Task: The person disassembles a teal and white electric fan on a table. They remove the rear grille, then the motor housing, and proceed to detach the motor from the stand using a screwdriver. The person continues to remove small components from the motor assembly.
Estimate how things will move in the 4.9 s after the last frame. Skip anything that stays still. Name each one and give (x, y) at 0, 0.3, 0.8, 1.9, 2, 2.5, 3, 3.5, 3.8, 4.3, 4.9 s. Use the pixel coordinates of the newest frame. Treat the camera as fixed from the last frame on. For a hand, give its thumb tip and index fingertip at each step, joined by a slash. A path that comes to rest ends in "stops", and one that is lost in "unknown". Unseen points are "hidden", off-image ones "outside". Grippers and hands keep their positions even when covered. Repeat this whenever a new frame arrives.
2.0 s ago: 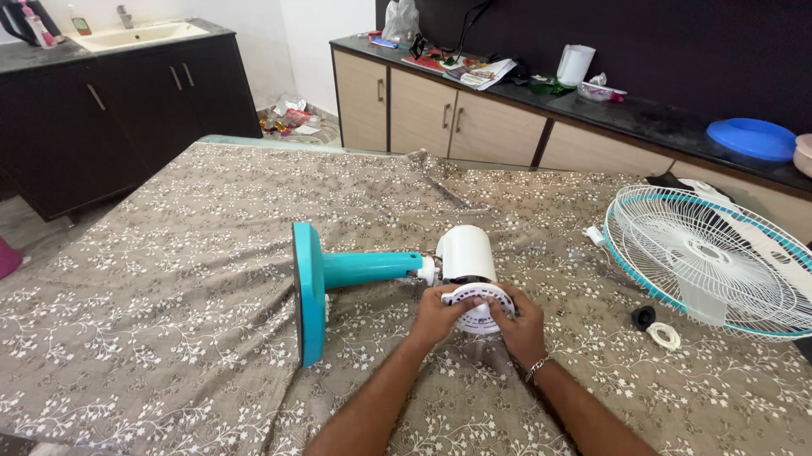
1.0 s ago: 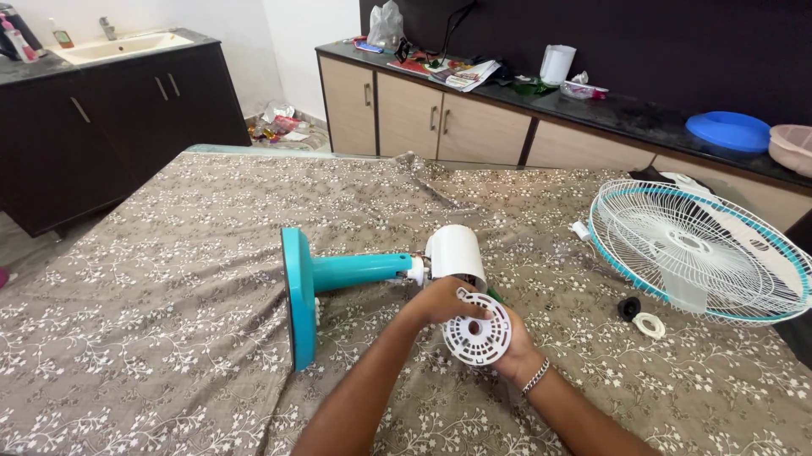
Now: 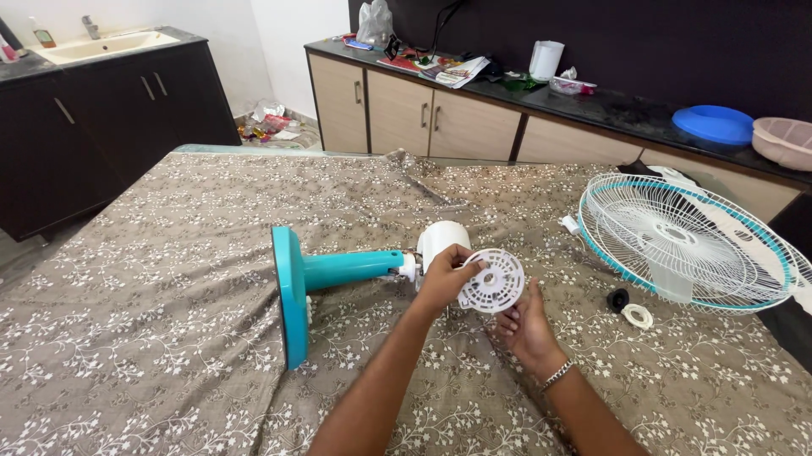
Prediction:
teal fan stand with motor: (349, 267) (349, 267) (349, 267) (349, 267) (349, 267) (349, 267) (349, 267) (346, 262) (343, 257) (337, 243) (328, 229)
round white perforated motor cover: (491, 280) (537, 266) (580, 267) stops
white cylindrical motor housing: (444, 241) (444, 241) (444, 241) (444, 241) (444, 241) (444, 241) (444, 241) (439, 251) (438, 253) (437, 270) (430, 269)
left hand: (484, 262)/(479, 259) (476, 258)/(468, 256) (441, 279)/(439, 264) (424, 282)/(416, 263) (426, 281)/(416, 263) (422, 284)/(411, 265) (381, 265)/(393, 269) (374, 251)/(385, 267) (369, 247)/(373, 257) (360, 236)/(369, 243) (348, 222)/(374, 230)
right hand: (534, 280)/(504, 303) (566, 276)/(560, 289) (603, 276)/(605, 293) (513, 294)/(539, 299) (516, 293)/(539, 299) (527, 291)/(541, 296) (512, 278)/(527, 276) (459, 283)/(472, 246) (463, 287)/(469, 254) (475, 296)/(483, 250) (484, 243)/(474, 241)

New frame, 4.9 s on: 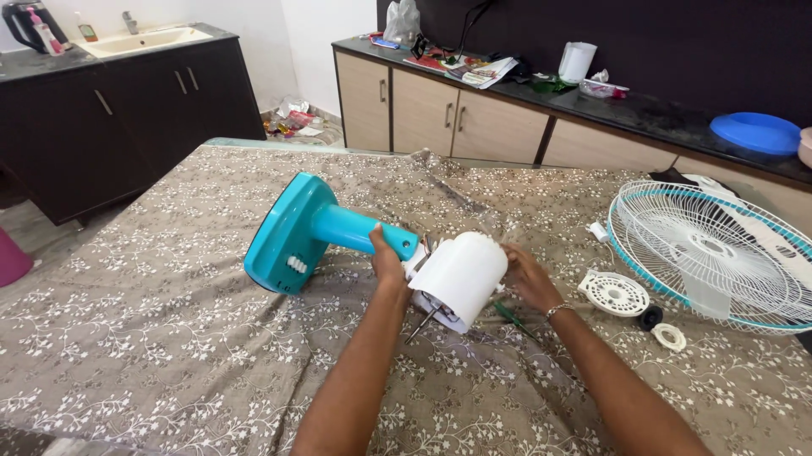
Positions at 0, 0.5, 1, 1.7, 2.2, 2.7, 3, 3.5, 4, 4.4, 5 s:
teal fan stand with motor: (357, 232) (355, 231) (352, 226) (373, 233) (373, 236) (372, 237) (372, 242) (368, 242) (363, 249) (365, 258) (376, 269)
white cylindrical motor housing: (459, 277) (454, 283) (448, 275) (453, 305) (462, 307) (461, 312) (459, 314) (460, 316) (489, 292) (650, 211) (733, 243)
left hand: (376, 225)/(401, 234) (378, 227)/(396, 238) (372, 222)/(393, 234) (394, 232)/(414, 245) (395, 236)/(412, 248) (395, 239)/(407, 252) (394, 244)/(403, 257) (393, 243)/(403, 256) (382, 244)/(392, 254) (382, 246)/(395, 253) (395, 255)/(396, 266)
right hand: (511, 253)/(500, 250) (497, 267)/(505, 244) (486, 264)/(499, 238) (491, 332)/(468, 265) (498, 337)/(475, 273) (494, 340)/(478, 282) (491, 347)/(464, 276) (489, 348)/(460, 288) (520, 324)/(487, 265) (648, 249)/(692, 201) (719, 262)/(790, 238)

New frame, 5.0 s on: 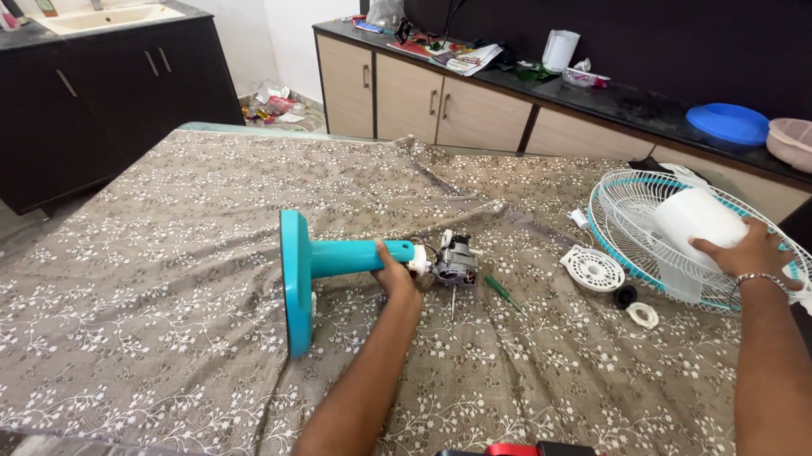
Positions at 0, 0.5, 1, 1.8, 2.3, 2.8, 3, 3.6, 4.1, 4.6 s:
teal fan stand with motor: (358, 256) (356, 259) (356, 259) (356, 259) (356, 259) (356, 259) (356, 259) (358, 248) (359, 237) (390, 219)
green screwdriver: (499, 289) (499, 289) (499, 289) (499, 289) (499, 289) (499, 289) (499, 289) (499, 289) (516, 269) (532, 252)
left hand: (378, 242)/(379, 254) (410, 275)/(393, 282) (470, 296)/(445, 304) (441, 277)/(435, 289) (421, 269)/(414, 265) (421, 278)/(410, 256) (380, 262)/(363, 270) (384, 243)/(383, 248) (389, 231)/(381, 234) (422, 221)/(410, 200)
right hand: (686, 243)/(750, 220) (681, 238)/(745, 216) (688, 228)/(721, 222) (494, 289)/(502, 283) (498, 292)/(502, 283) (495, 294)/(504, 281) (493, 293)/(503, 281) (500, 290)/(512, 275) (509, 282)/(517, 274) (522, 272)/(523, 267)

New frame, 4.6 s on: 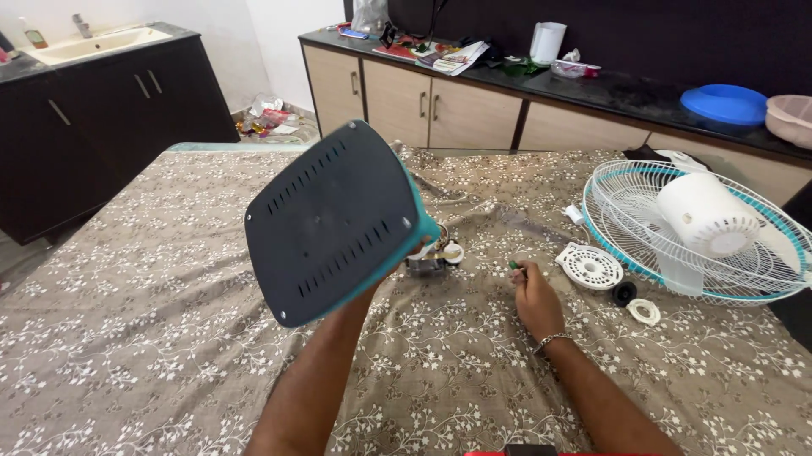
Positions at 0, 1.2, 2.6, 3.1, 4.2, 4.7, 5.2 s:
teal fan stand with motor: (374, 228) (329, 280) (363, 282) (390, 284) (355, 295) (355, 292) (365, 299)
green screwdriver: (516, 267) (468, 267) (470, 265) (502, 258) (482, 276) (484, 275) (462, 280)
small white linkage arm: hidden (406, 268) (430, 278) hidden (429, 277) stops
left hand: (409, 227)/(396, 206) (334, 279)/(327, 278) (420, 273)/(411, 261) (406, 281)/(390, 270) (436, 279)/(409, 261) (440, 282)/(413, 261) (444, 284)/(420, 265)
right hand: (516, 272)/(518, 267) (438, 279)/(468, 255) (456, 265)/(467, 266) (499, 255)/(489, 243) (471, 281)/(481, 272) (478, 279)/(487, 271) (460, 289)/(472, 275)

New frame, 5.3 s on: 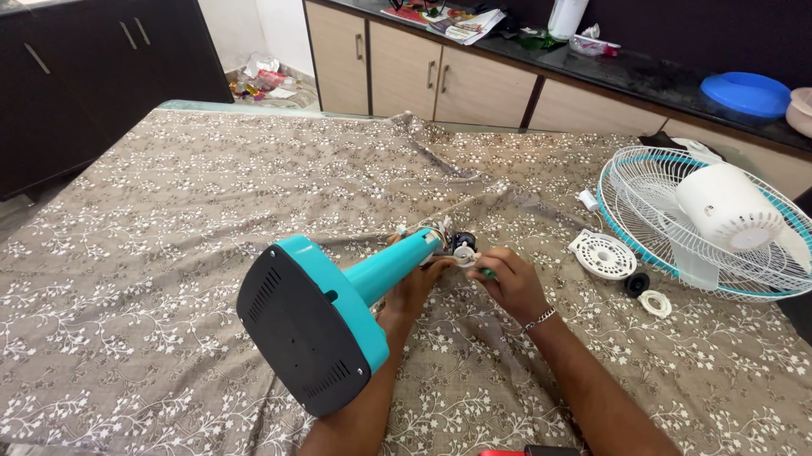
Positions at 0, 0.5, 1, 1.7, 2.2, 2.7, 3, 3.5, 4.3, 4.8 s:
green screwdriver: (486, 271) (481, 269) (479, 270) (471, 265) (470, 265) (470, 267) (464, 267) (475, 261) (484, 268) (483, 271)
left hand: (454, 265)/(431, 245) (441, 262)/(420, 248) (442, 251)/(424, 241) stops
right hand: (469, 277)/(482, 263) (461, 283)/(465, 271) (465, 284)/(470, 274) (473, 281)/(465, 275) (460, 293)/(467, 279) (460, 292)/(461, 276) (463, 285)/(459, 276) (473, 268)/(477, 253) (466, 266)/(472, 259) (465, 272)/(478, 261)

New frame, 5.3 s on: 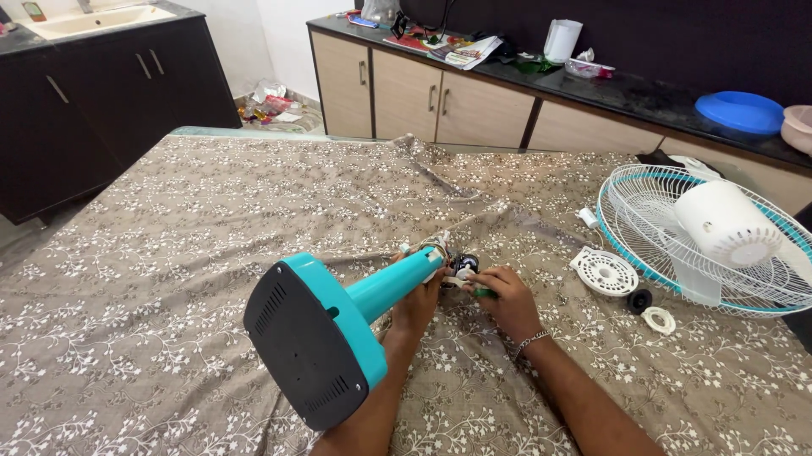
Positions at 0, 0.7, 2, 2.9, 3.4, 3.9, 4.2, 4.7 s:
teal fan stand with motor: (378, 290) (368, 296) (354, 252) (360, 240) (351, 248) (352, 254) (348, 278) (343, 313)
green screwdriver: (483, 293) (595, 254) (507, 281) (508, 282) (509, 283) (512, 278) (508, 275) (502, 277)
left hand: (445, 269)/(442, 264) (442, 271)/(420, 254) (429, 264)/(420, 256) (426, 256)/(409, 245) (370, 239)/(381, 237) (389, 263)/(393, 283) (456, 319)/(440, 309) (453, 325)/(454, 276)
right hand: (478, 295)/(471, 276) (570, 262)/(571, 256) (497, 280)/(490, 287) (458, 353)/(473, 284) (490, 304)/(489, 283) (493, 294)/(495, 282) (493, 291)/(493, 283) (488, 297)/(491, 286)

